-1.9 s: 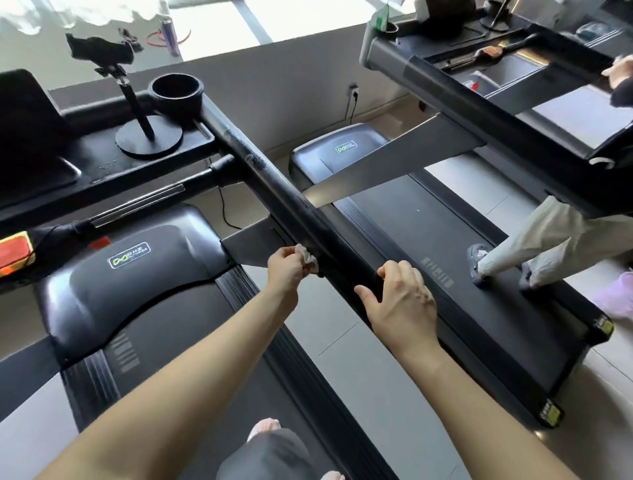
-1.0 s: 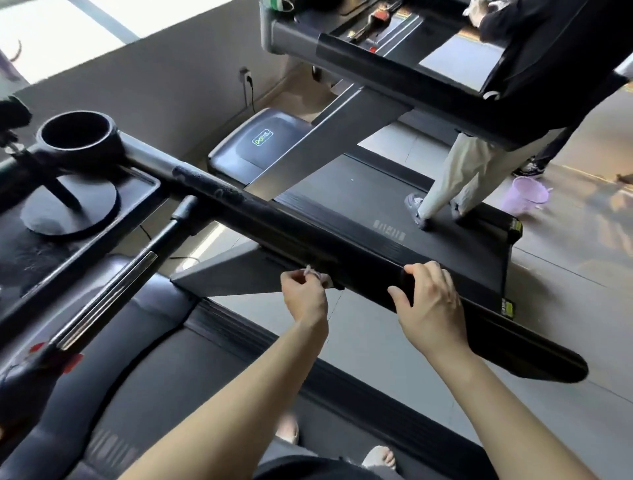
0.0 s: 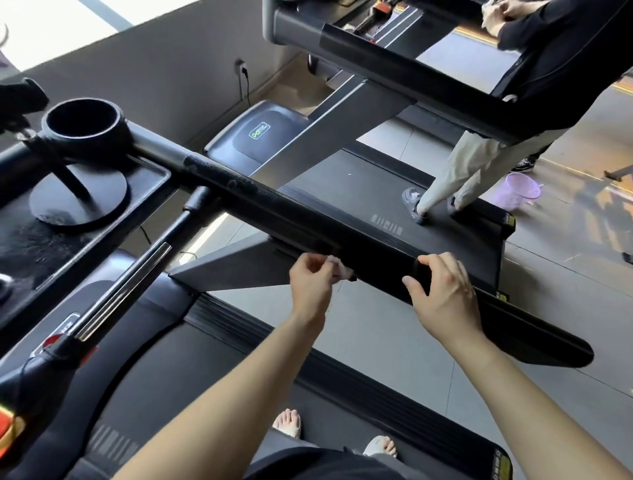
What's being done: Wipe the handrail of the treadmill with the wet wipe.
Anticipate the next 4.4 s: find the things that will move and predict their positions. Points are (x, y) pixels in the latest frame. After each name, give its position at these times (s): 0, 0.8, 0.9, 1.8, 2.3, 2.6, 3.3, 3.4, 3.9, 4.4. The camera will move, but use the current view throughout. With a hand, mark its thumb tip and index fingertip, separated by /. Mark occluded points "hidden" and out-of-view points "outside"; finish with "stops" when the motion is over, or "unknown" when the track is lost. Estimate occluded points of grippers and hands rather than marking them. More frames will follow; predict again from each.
white wet wipe: (340, 268) (307, 237) (284, 225) (293, 201) (296, 205) (352, 231) (393, 247) (351, 227) (402, 250) (402, 260)
left hand: (332, 265)/(330, 264) (305, 230)/(302, 233) (282, 214)/(278, 220) (292, 199)/(286, 200) (301, 200)/(294, 208) (356, 230)/(352, 239) (396, 246)/(389, 260) (357, 226)/(349, 238) (407, 247)/(399, 263) (406, 252)/(402, 263)
right hand: (407, 281)/(420, 267) (407, 280)/(420, 269) (407, 280)/(420, 269) (405, 269)/(422, 263) (405, 271)/(423, 263) (407, 271)/(424, 265) (431, 251)/(430, 266) (431, 251)/(431, 266) (429, 252)/(431, 265) (423, 256)/(430, 266)

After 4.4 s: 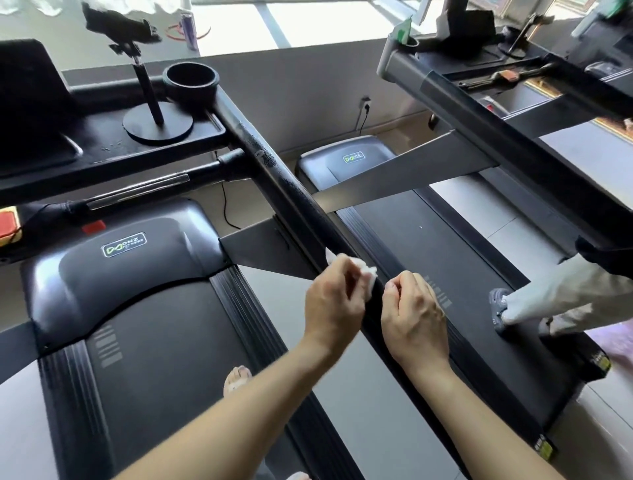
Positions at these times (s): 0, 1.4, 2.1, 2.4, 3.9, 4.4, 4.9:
white wet wipe: (362, 274) (339, 255) (324, 260) (319, 251) (312, 209) (355, 271) (302, 214)
left hand: (369, 267)/(361, 277) (334, 239)/(331, 264) (317, 253)/(323, 267) (317, 241)/(310, 241) (315, 205)/(304, 216) (357, 272)/(346, 283) (306, 216)/(301, 227)
right hand: (393, 286)/(394, 299) (373, 291)/(388, 295) stops

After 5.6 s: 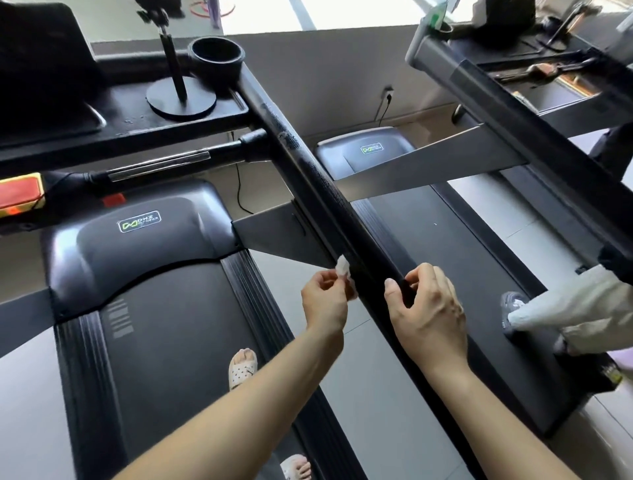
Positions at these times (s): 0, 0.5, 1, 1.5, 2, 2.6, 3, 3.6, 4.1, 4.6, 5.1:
white wet wipe: (344, 270) (326, 247) (319, 235) (281, 182) (271, 168) (296, 202) (292, 194) (282, 140) (299, 131) (298, 131) (276, 100)
left hand: (344, 266)/(348, 277) (325, 243)/(329, 257) (316, 241)/(321, 246) (282, 195)/(284, 191) (276, 171)/(280, 168) (287, 191)/(292, 185) (286, 197)/(290, 185) (280, 142)/(279, 147) (289, 135)/(286, 141) (282, 134)/(282, 135) (259, 98)/(261, 102)
right hand: (392, 281)/(409, 287) (393, 282)/(409, 288) (391, 282)/(409, 289) (377, 260)/(393, 262) (314, 175)/(328, 173) (319, 200)/(329, 178) stops

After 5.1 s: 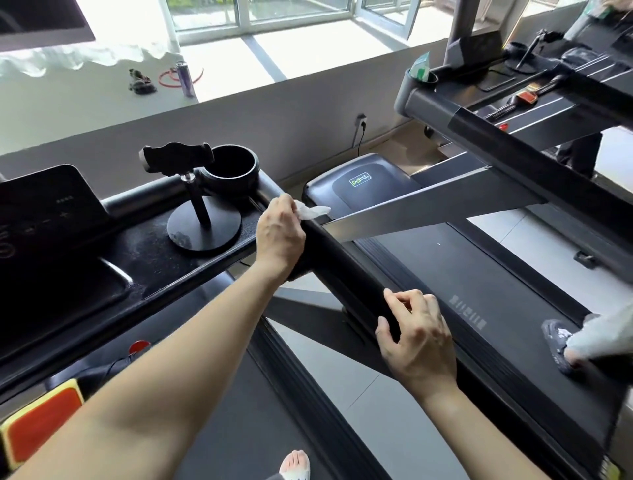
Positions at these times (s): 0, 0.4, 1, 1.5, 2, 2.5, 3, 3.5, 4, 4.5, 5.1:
white wet wipe: (309, 211) (310, 228) (301, 221) (271, 192) (267, 195) (282, 210) (287, 197) (279, 191) (295, 236) (293, 234) (291, 239)
left hand: (290, 212)/(292, 215) (295, 226)/(294, 230) (286, 219)/(287, 222) (255, 193)/(259, 193) (263, 192)/(258, 196) (275, 202)/(271, 202) (277, 194)/(278, 198) (272, 197)/(270, 196) (286, 233)/(288, 239) (296, 243)/(296, 250) (320, 255)/(307, 254)
right hand: (385, 320)/(390, 293) (377, 304)/(385, 292) (335, 270)/(346, 260) (334, 267)/(345, 252) stops

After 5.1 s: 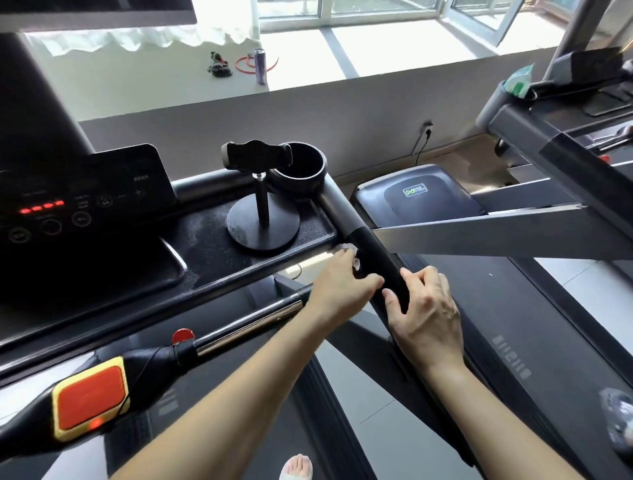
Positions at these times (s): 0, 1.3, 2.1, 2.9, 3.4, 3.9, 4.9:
white wet wipe: (349, 254) (384, 321) (395, 347) (375, 310) (377, 310) (370, 291) (334, 247)
left hand: (379, 279)/(363, 273) (380, 310)/(382, 305) (394, 335)/(393, 332) (379, 305)/(373, 307) (374, 305)/(379, 306) (367, 287)/(371, 287) (333, 243)/(332, 249)
right hand: (389, 292)/(405, 278) (419, 306)/(414, 286) (434, 359)/(435, 335) (396, 310)/(403, 312) (398, 322)/(403, 334) (385, 313)/(390, 315) (351, 295)/(330, 273)

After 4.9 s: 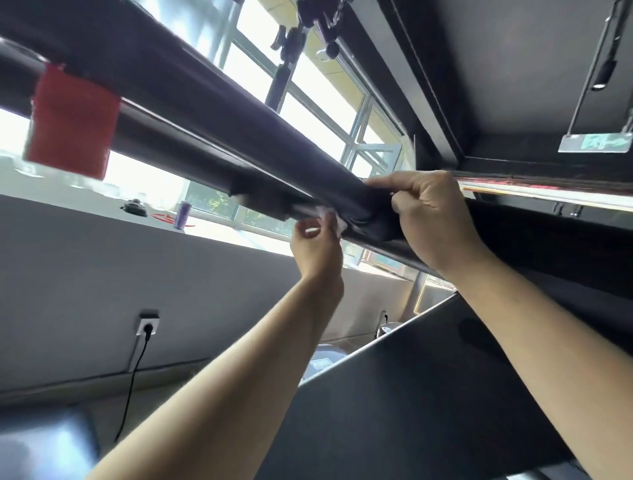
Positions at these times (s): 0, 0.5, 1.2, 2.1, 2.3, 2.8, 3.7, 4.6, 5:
white wet wipe: (331, 220) (311, 213) (296, 205) (307, 225) (365, 248) (342, 233) (398, 255) (480, 276) (487, 280)
left hand: (332, 210)/(326, 225) (313, 202)/(309, 214) (286, 193)/(291, 207) (307, 221)/(312, 224) (355, 246)/(372, 249) (336, 215)/(348, 233) (400, 240)/(405, 264) (479, 264)/(473, 286) (478, 275)/(497, 283)
right hand: (398, 197)/(361, 180) (396, 197)/(361, 176) (390, 202)/(361, 184) (391, 202)/(361, 182) (390, 203)/(359, 182) (390, 203)/(360, 181) (472, 207)/(443, 199) (508, 217)/(507, 222) (511, 216)/(526, 221)

